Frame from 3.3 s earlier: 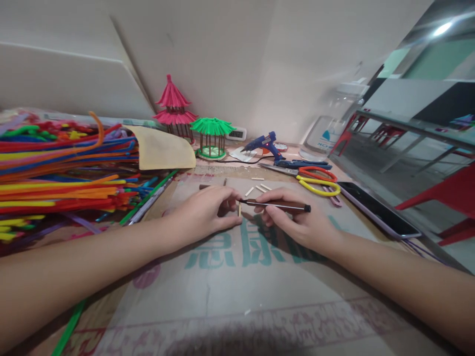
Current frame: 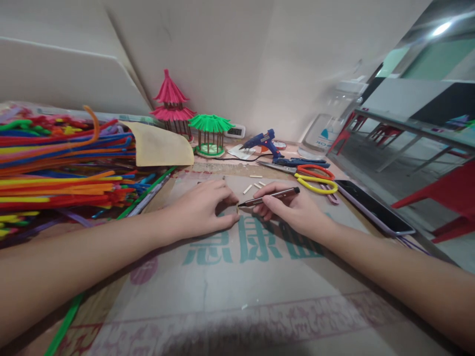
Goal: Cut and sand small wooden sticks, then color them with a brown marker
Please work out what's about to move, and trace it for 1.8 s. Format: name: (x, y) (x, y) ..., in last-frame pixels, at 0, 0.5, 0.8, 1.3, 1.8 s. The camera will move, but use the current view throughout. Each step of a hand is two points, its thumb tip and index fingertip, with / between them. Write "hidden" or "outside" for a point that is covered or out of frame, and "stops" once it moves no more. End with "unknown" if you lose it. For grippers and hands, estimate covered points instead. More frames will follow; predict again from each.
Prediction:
left hand: (237, 216)/(235, 209) (234, 215)/(234, 209) (232, 215)/(234, 208) (233, 204)/(236, 208) (232, 205)/(235, 209)

